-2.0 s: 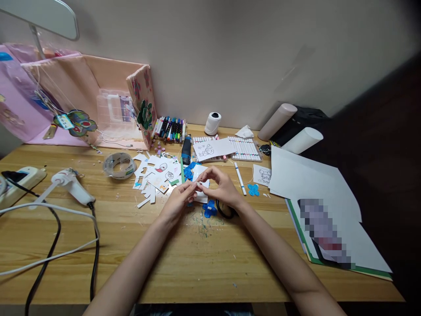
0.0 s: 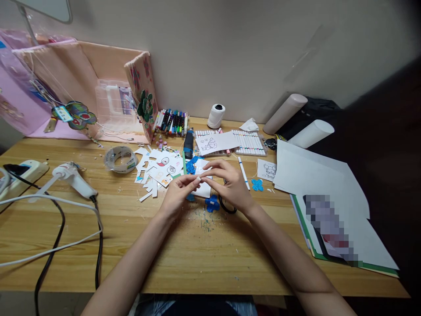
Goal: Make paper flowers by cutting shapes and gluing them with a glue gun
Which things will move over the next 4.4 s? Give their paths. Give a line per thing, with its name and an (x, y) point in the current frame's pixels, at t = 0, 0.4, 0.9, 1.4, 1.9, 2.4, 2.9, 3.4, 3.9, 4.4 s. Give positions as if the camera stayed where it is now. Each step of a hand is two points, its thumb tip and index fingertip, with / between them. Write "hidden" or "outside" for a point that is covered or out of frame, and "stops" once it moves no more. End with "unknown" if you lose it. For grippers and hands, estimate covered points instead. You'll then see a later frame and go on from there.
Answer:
small white paper piece: (200, 178) (201, 181) (209, 188) (211, 189) (209, 186) (208, 186) (205, 184) (210, 187) (206, 185) (205, 184)
left hand: (201, 180)/(201, 179) (203, 183)/(203, 182) (211, 191)/(211, 192) (213, 191)/(212, 190) (211, 192)/(210, 189) (212, 194)/(208, 188) (207, 185)/(206, 184) (211, 189)/(209, 191) (206, 185)/(208, 189) (204, 183)/(208, 185)
right hand: (205, 179)/(200, 179) (206, 183)/(199, 184) (213, 190)/(208, 188) (214, 190)/(210, 193) (211, 190)/(209, 192) (209, 188)/(210, 192) (210, 190)/(203, 191) (211, 192)/(204, 187) (209, 189)/(204, 184) (208, 186)/(203, 181)

